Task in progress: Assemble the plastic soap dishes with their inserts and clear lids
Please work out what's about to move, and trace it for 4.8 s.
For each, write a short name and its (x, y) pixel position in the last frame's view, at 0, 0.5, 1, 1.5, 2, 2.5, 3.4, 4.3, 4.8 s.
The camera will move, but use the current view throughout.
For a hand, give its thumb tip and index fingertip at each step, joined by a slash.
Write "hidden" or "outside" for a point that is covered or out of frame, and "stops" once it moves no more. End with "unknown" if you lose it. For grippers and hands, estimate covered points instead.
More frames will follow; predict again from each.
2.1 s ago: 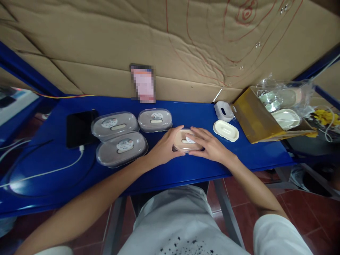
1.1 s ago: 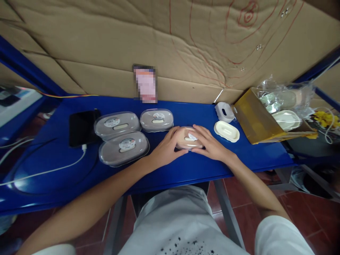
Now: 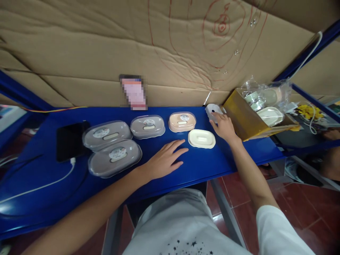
grey soap dish: (115, 158) (115, 158) (115, 158) (115, 158) (115, 158) (115, 158) (119, 158) (164, 151) (163, 147)
grey soap dish: (214, 112) (212, 126) (198, 139) (188, 146) (185, 147) (183, 149) (169, 148) (191, 135) (196, 138)
clear lid with sticker: (116, 155) (116, 155) (116, 155) (116, 155) (116, 155) (116, 155) (119, 156) (165, 148) (164, 139)
clear lid with sticker: hidden (219, 116) (219, 116) (218, 115) (200, 139) (184, 147) (169, 146) (191, 129) (208, 117)
cream soap dish insert: (202, 139) (202, 139) (202, 139) (188, 146) (186, 147) hidden hidden hidden (196, 138)
left hand: (181, 161)/(188, 151) (181, 160)/(188, 151) (181, 159)/(188, 150) (181, 158)/(181, 150) (180, 159)/(180, 136) (181, 162)/(183, 136) (124, 170)/(120, 154) (161, 161)/(168, 142) (165, 151)/(167, 133)
right hand: (209, 121)/(209, 115) (217, 135)/(215, 130) (205, 151)/(201, 145) (213, 118)/(219, 111) (208, 149)/(204, 136) (194, 159)/(187, 148) (178, 156)/(169, 147) (196, 146)/(190, 133) (209, 126)/(208, 117)

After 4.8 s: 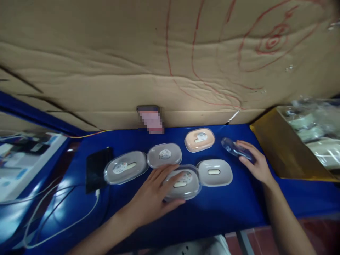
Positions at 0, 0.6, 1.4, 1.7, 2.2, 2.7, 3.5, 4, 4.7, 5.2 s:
peach soap dish: (200, 140) (200, 140) (217, 152) (218, 150) (215, 147) (225, 152) (225, 150) (247, 139) stops
grey soap dish: (181, 184) (181, 184) (181, 184) (182, 183) (198, 163) (194, 136) stops
grey soap dish: (165, 156) (165, 156) (165, 156) (165, 156) (165, 156) (165, 156) (165, 156) (165, 156) (185, 168) (189, 172)
grey soap dish: (215, 173) (215, 173) (215, 173) (215, 173) (215, 173) (215, 173) (234, 183) (234, 178) (239, 155) (239, 155)
clear lid with sticker: (200, 138) (197, 136) (217, 130) stops
clear lid with sticker: (182, 180) (183, 140) (193, 136) (193, 136) (193, 136) hidden hidden hidden hidden hidden
clear lid with sticker: (165, 154) (165, 154) (165, 154) (165, 154) (165, 154) (165, 154) (165, 154) (165, 154) (185, 166) (230, 135)
clear lid with sticker: (236, 149) (252, 142) (252, 142) (252, 142) (252, 142) (252, 142) (252, 142) hidden hidden hidden
left hand: (183, 197)/(185, 174) (188, 151)/(185, 138) (200, 161)/(202, 149) (187, 200)/(188, 187) (204, 175)/(203, 168) (199, 145)/(199, 137) (228, 195)/(229, 178) (229, 185)/(225, 183) (186, 171)/(185, 158) (189, 185)/(189, 175)
right hand: (236, 157)/(234, 145) (212, 151)/(205, 138) (223, 160)/(216, 155) (223, 161)/(216, 154) (218, 159)/(213, 152) (232, 157)/(224, 151) (226, 155)/(220, 148) (240, 167)/(231, 151) (218, 170)/(213, 152) (242, 141)/(233, 133)

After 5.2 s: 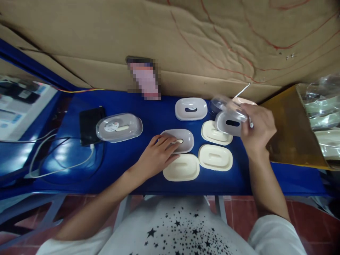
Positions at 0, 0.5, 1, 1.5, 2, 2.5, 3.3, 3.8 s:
grey soap dish: (120, 127) (120, 127) (120, 127) (120, 127) (121, 129) (166, 161) (171, 160) (229, 113)
grey soap dish: (178, 141) (193, 134) (236, 109) (241, 104) stops
clear lid with sticker: (118, 126) (118, 126) (118, 126) (118, 126) (120, 127) (164, 158) (214, 107) (214, 107)
clear lid with sticker: (229, 109) (243, 108) hidden hidden hidden hidden hidden hidden
cream soap dish insert: (182, 167) (182, 167) (183, 180) (189, 158) (196, 149) (202, 148) stops
cream soap dish insert: (178, 141) (182, 131) stops
cream soap dish insert: hidden hidden hidden hidden hidden hidden (176, 182) (175, 164)
left hand: (178, 154)/(180, 146) (192, 144)/(191, 141) (175, 184)/(182, 170) (185, 168)/(189, 157) (137, 139)/(133, 124) (174, 180)/(175, 171) (171, 176)/(179, 168) (174, 178)/(174, 174)
right hand: (241, 118)/(235, 108) (203, 146)/(201, 127) (231, 128)/(231, 116) (193, 156)/(186, 143) (202, 158)/(198, 142) (177, 177)/(169, 158) (178, 177)/(168, 164) (226, 128)/(222, 118)

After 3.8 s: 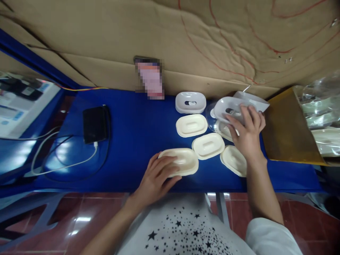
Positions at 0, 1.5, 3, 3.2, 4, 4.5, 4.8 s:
grey soap dish: (232, 112) (216, 114) (179, 149) (172, 150) (158, 162) (164, 159) (164, 159)
clear lid with sticker: (214, 115) (214, 115) (214, 115) (214, 115) (214, 115) (211, 108) (213, 107)
cream soap dish insert: (208, 146) (206, 145) (166, 163) (154, 166) (150, 161) (158, 159) (158, 158)
cream soap dish insert: (180, 161) (194, 136) stops
left hand: (178, 174)/(179, 170) (184, 171)/(189, 158) (161, 173)/(162, 171) (150, 178)/(150, 172) (146, 174)/(150, 164) (156, 171)/(155, 164) (156, 171)/(157, 162)
right hand: (228, 127)/(225, 116) (204, 153)/(200, 142) (195, 167)/(192, 163) (190, 165)/(187, 161) (175, 174)/(162, 167) (204, 114)/(215, 101) (209, 115)/(218, 101)

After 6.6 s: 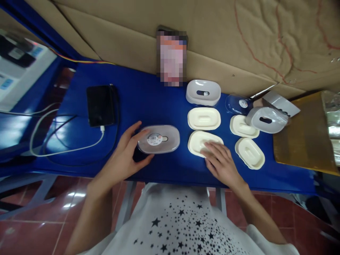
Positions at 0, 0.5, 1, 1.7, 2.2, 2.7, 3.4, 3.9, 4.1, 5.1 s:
grey soap dish: (267, 120) (267, 120) (269, 119) (233, 137) (201, 150) (200, 151) (200, 154) (200, 154) (200, 154) (196, 158)
clear lid with sticker: (239, 105) (239, 105) (239, 105) (239, 105) (239, 105) (239, 105) (233, 104) (233, 125) (201, 152) (196, 157)
cream soap dish insert: (203, 144) (208, 147) (199, 153) (199, 151) (199, 151) (199, 151) (199, 153) (200, 154) hidden hidden
left hand: (152, 153)/(150, 130) (198, 173)/(206, 165) (187, 166)/(197, 166) (188, 163)/(192, 157) (187, 164)/(195, 154) (188, 163)/(193, 153) (189, 165)/(194, 156) (189, 165)/(191, 149) (191, 165)/(188, 142) (188, 171)/(193, 152)
right hand: (207, 159)/(199, 150) (237, 134)/(234, 121) (257, 130)/(253, 124) (224, 151)/(224, 139) (199, 165)/(189, 158) (270, 125)/(271, 118) (227, 116)/(228, 95) (225, 139)/(229, 113) (205, 168)/(199, 145) (196, 172)/(190, 156)

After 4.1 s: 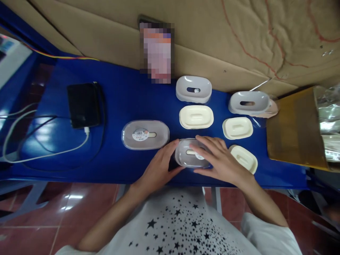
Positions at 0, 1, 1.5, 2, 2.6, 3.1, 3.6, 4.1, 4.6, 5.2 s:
grey soap dish: (193, 89) (193, 89) (193, 89) (193, 89) (199, 133) (191, 145) (184, 147) (180, 143) (182, 145) (182, 125)
grey soap dish: (192, 154) (189, 158) (156, 162) (125, 156) stops
clear lid with sticker: (192, 152) (188, 157) (156, 162) (125, 155) stops
clear lid with sticker: hidden hidden hidden hidden (195, 95) (195, 95) (193, 103) (179, 144) (179, 146) (179, 126)
cream soap dish insert: (196, 117) (196, 117) (192, 117) (195, 128) (190, 144) (191, 145) (184, 147) (181, 142) hidden hidden
left hand: (183, 165)/(179, 142) (180, 171)/(184, 152) (145, 177)/(143, 163) (136, 181)/(130, 176) (183, 163)/(186, 152) (180, 158)/(187, 147) (178, 161)/(178, 151) (177, 156)/(163, 132) (177, 158)/(167, 133) (131, 162)/(118, 152)
right hand: (197, 168)/(190, 145) (188, 172)/(181, 156) (193, 127)/(187, 110) (200, 121)/(195, 111) (209, 148)/(205, 141) (201, 162)/(194, 156) (194, 115)/(193, 98) (194, 156)/(185, 135) (188, 160)/(178, 142) (185, 138)/(180, 118)

